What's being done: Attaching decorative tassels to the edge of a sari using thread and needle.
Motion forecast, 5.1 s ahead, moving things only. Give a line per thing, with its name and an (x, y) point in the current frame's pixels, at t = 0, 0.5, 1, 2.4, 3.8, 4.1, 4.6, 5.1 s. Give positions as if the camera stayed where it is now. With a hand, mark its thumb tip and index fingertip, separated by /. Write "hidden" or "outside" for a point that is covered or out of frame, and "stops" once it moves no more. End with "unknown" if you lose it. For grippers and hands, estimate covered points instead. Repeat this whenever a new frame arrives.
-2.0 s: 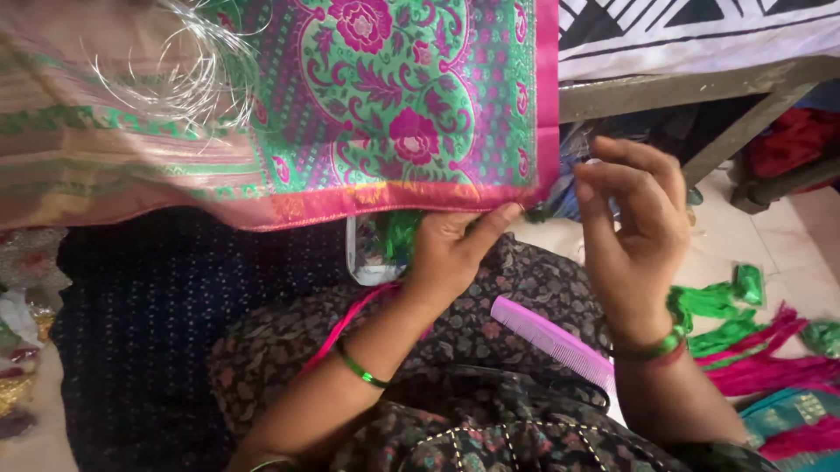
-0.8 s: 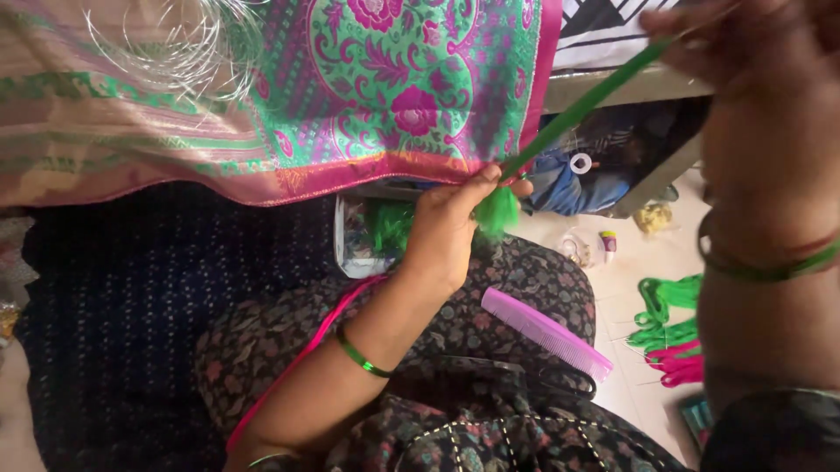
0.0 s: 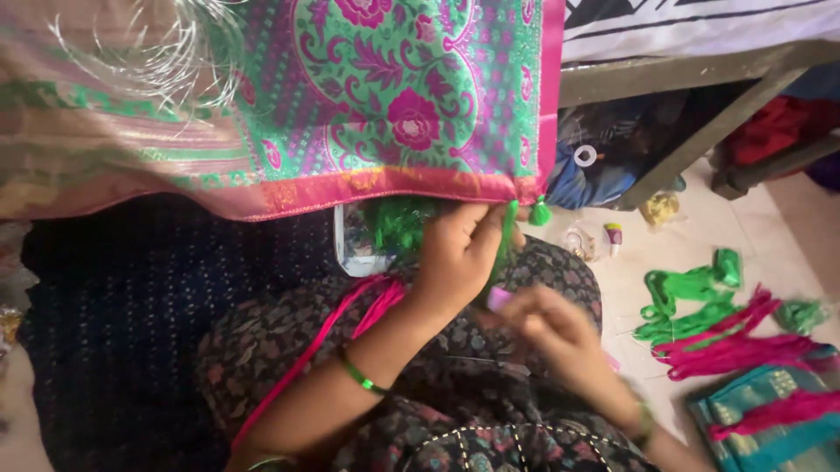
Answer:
pink and green sari: (312, 102) (329, 92) (312, 92) (315, 87) (318, 77) (311, 56) (305, 61) (302, 62)
green thread bundle: (505, 243) (503, 221) (492, 233) (500, 205) (496, 226) (482, 209) (483, 215) (459, 232)
purple comb: (545, 330) (545, 330) (545, 330) (545, 330) (545, 330) (541, 320) (561, 258) (625, 206)
left hand: (509, 209)/(515, 201) (492, 227)/(498, 219) (501, 180)/(502, 181) (495, 196)/(511, 199) (499, 177)/(501, 158) (499, 166)/(501, 148) (499, 164)/(504, 157) (494, 169)/(497, 180)
right hand: (537, 320)/(520, 311) (530, 177)/(506, 175) (506, 236)/(482, 233) (523, 183)/(503, 166) (502, 207)/(496, 204) (515, 288)/(518, 255) (548, 276)/(531, 250) (549, 234)/(521, 208)

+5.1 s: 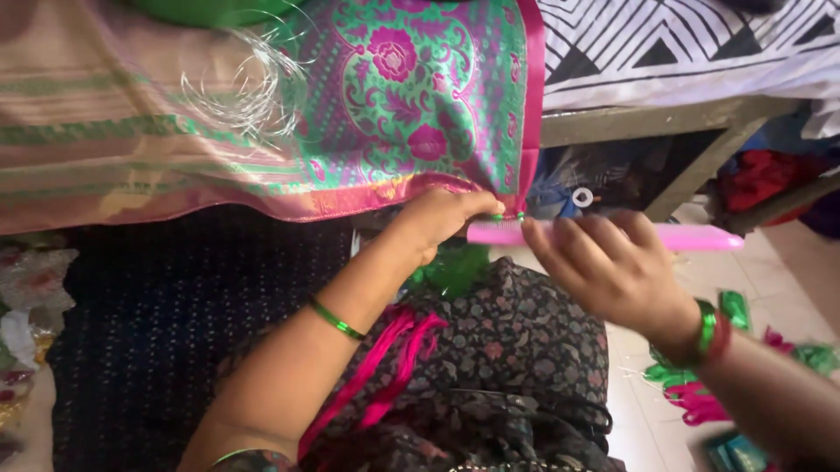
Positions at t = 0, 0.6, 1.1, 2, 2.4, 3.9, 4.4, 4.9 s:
green thread bundle: (466, 262) (476, 250) (486, 217) (494, 261) hidden (488, 230) (490, 263) (474, 233)
purple comb: (604, 236) (580, 293) (535, 396) stops
silver thread strand: hidden hidden hidden hidden (298, 85) (506, 269) (512, 229) (466, 216)
left hand: (496, 205)/(499, 215) (494, 205)/(502, 208) (482, 228)/(492, 228) (503, 220)/(508, 214) (499, 216)/(499, 214) (482, 211)/(494, 211) (504, 235)/(510, 230) (476, 223)/(480, 224)
right hand: (547, 262)/(520, 240) (552, 322)/(528, 307) (510, 214)/(497, 198) (516, 154)/(522, 157) (329, 91)/(326, 80) (528, 300)/(518, 255) (534, 224)/(517, 215) (471, 214)/(448, 209)

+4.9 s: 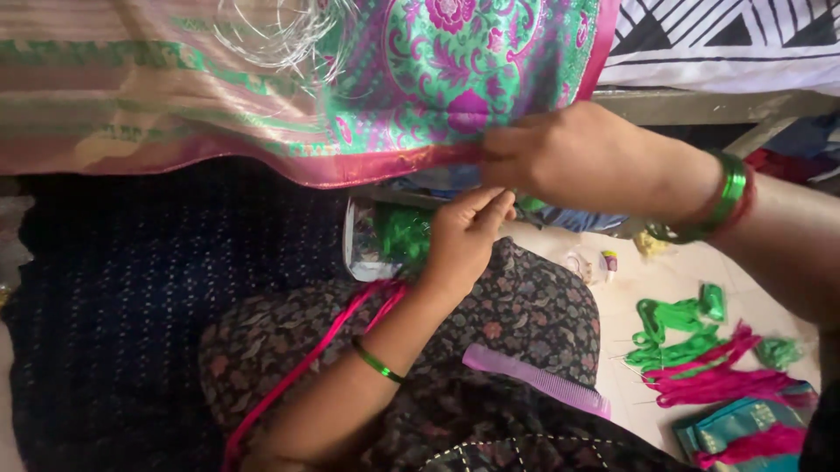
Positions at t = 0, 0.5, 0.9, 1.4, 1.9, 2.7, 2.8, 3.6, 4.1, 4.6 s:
green thread bundle: (509, 210) (506, 204) (513, 244) (485, 209) (492, 234) (490, 211) (496, 210) (542, 199) (532, 211) hidden
silver thread strand: (509, 190) (532, 185) (540, 199) (507, 190) (526, 197) (519, 184) (520, 187) (527, 208) (529, 186) (548, 194)
left hand: (513, 200)/(516, 201) (526, 196)/(525, 188) (520, 206)/(523, 200) (515, 203)/(509, 196) (514, 204)/(518, 194) (517, 200)/(514, 192) (515, 200)/(518, 188) (544, 206)/(532, 201) (526, 192)/(517, 188) (541, 202)/(537, 197)
right hand: (525, 188)/(500, 180) (539, 173)/(525, 163) (565, 206)/(560, 192) (520, 182)/(496, 162) (539, 203)/(538, 184) (507, 170)/(503, 161) (518, 169)/(510, 161) (561, 192)/(552, 194) (547, 189)/(543, 194) (552, 199)/(557, 193)

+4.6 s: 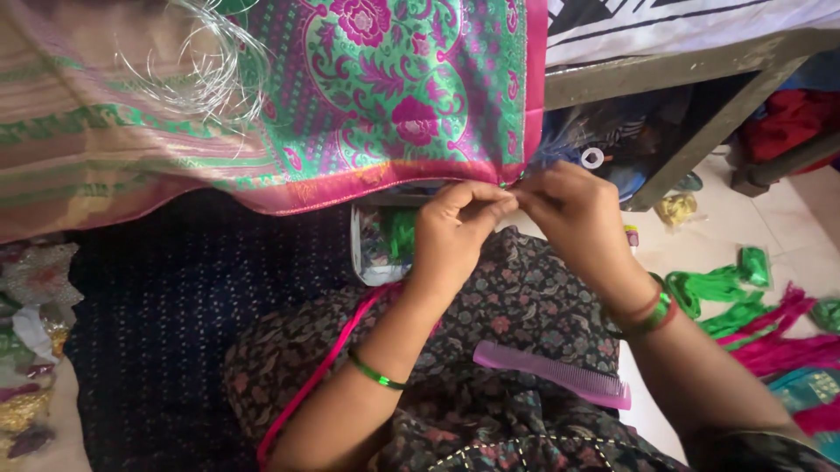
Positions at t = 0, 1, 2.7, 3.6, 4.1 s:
silver thread strand: (512, 191) (487, 187) (517, 179) (506, 177) (502, 181)
left hand: (506, 201)/(501, 196) (484, 197)/(483, 183) (520, 185)/(515, 184) (501, 186)/(497, 188) (494, 184)/(492, 186)
right hand: (517, 196)/(522, 189) (503, 194)/(500, 178) unknown

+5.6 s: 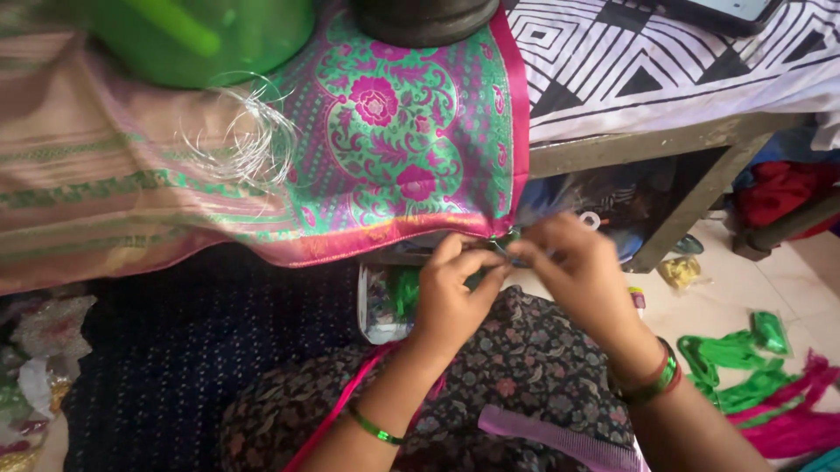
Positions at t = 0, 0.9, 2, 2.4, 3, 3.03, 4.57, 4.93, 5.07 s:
green thread bundle: (478, 273) (507, 263) (507, 263) (507, 263) (507, 263) (507, 263) (474, 286) (477, 252) (477, 252)
purple comb: (560, 442) (560, 442) (560, 442) (560, 442) (560, 442) (560, 442) (566, 437) (553, 403) (545, 382)
silver thread strand: (499, 246) (503, 239) (488, 222) (497, 232) (504, 243) (502, 241) (487, 242) stops
metal scissors: hidden hidden hidden hidden hidden hidden hidden (541, 444) (573, 445)
left hand: (503, 266)/(499, 258) (485, 242)/(483, 234) (488, 242)/(485, 239) (498, 243)/(489, 238) (485, 227)/(478, 228) (482, 226)/(476, 227) (480, 256)/(479, 254) (477, 245)/(473, 245) (477, 254)/(472, 254)
right hand: (516, 247)/(521, 240) (529, 251)/(515, 240) (507, 244)/(505, 225) (512, 245)/(509, 228) (526, 237)/(532, 234) (524, 236)/(531, 235) (631, 442)/(608, 419) unknown

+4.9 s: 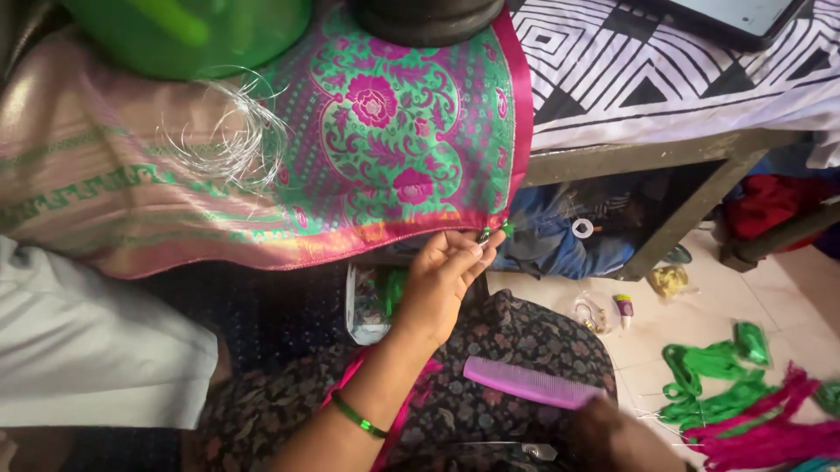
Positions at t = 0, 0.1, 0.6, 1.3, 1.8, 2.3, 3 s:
green thread bundle: (478, 256) (478, 254) (478, 279) (479, 283) (477, 276) (485, 274) (503, 259)
purple comb: (542, 404) (536, 388) stops
metal scissors: (535, 450) (566, 450) (624, 451) (598, 345) hidden hidden hidden
black smartphone: (722, 10) (722, 10) (722, 10) (722, 10) (722, 10) (722, 10) outside
left hand: (474, 248)/(470, 248) (473, 257)/(469, 257) (475, 255)/(472, 257) (463, 261)/(462, 261) (486, 240)/(483, 224) (490, 250)/(491, 241) (490, 241)/(487, 226)

